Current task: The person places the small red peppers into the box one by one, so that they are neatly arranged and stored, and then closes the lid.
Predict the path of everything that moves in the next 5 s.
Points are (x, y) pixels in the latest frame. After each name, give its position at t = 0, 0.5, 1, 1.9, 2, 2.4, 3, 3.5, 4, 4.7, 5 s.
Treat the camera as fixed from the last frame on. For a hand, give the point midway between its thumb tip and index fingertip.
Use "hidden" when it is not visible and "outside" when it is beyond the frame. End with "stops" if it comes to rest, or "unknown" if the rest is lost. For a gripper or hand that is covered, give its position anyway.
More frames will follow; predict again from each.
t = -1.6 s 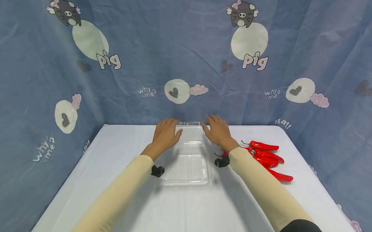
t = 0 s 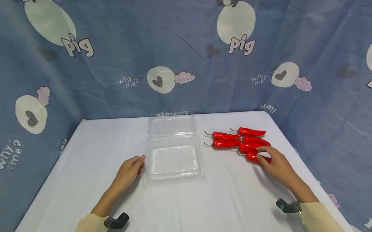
slender red pepper: (257, 158) (258, 160) (250, 158) (214, 151) (208, 149) (183, 145) (163, 150) (164, 152) (165, 151) (167, 148) (167, 148)
right hand: (249, 153) (247, 159) (237, 157) (202, 151) (197, 150) (175, 147) (158, 151) (161, 152) (163, 150) (207, 136) (216, 141)

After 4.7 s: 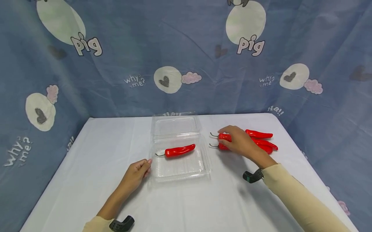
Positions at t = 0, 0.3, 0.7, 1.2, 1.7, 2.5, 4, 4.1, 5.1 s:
curved red pepper: (227, 146) (231, 145) (231, 145) (230, 146) (230, 147) (223, 142) (176, 157) (176, 158) (175, 161)
right hand: (213, 138) (222, 143) (222, 145) (219, 147) (218, 147) (211, 143) (167, 158) (165, 159) (166, 161)

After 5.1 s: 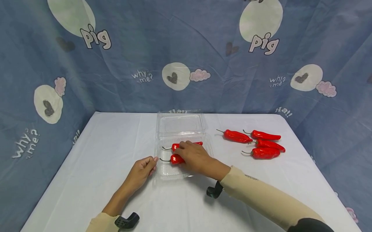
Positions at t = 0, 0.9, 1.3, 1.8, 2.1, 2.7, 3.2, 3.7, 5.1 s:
plump red pepper: (265, 153) (265, 153) (265, 153) (265, 153) (265, 153) (268, 154) (267, 154) (265, 152) (243, 149)
right hand: (172, 159) (184, 148) (204, 142) (228, 145) (240, 148) (251, 154) (249, 155) (245, 153) (222, 149)

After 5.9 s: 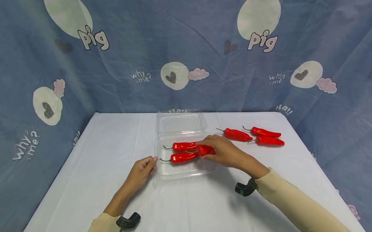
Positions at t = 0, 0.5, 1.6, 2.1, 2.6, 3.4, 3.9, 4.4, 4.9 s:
plump red pepper: (209, 151) (194, 155) (182, 165) (181, 169) (182, 168) (188, 168) stops
right hand: (194, 152) (180, 157) (168, 167) (168, 168) (169, 168) (201, 141) (223, 129) (225, 130) (223, 135)

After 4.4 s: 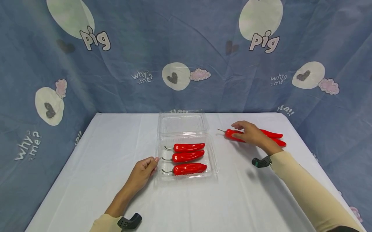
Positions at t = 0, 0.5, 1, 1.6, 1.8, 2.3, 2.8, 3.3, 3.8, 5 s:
wide pointed red pepper: (237, 135) (235, 135) (236, 137) (228, 138) (223, 138) (211, 139) (194, 141) (187, 147) (187, 147) (192, 147)
right hand: (226, 131) (224, 136) (224, 137) (215, 139) (210, 140) (198, 141) (183, 143) (177, 148) (177, 148) (207, 138)

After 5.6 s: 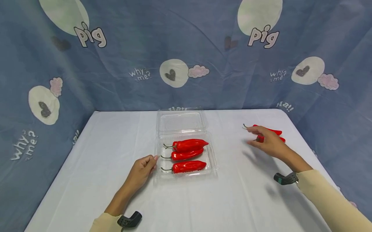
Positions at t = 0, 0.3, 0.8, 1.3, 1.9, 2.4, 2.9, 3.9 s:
tapered red pepper: (266, 138) (266, 138) (270, 138) (270, 140) (269, 140) (269, 140) (267, 140) (247, 137)
right hand: (241, 136) (251, 136) (259, 137) (260, 139) (258, 141) (257, 141) (255, 141) (236, 138)

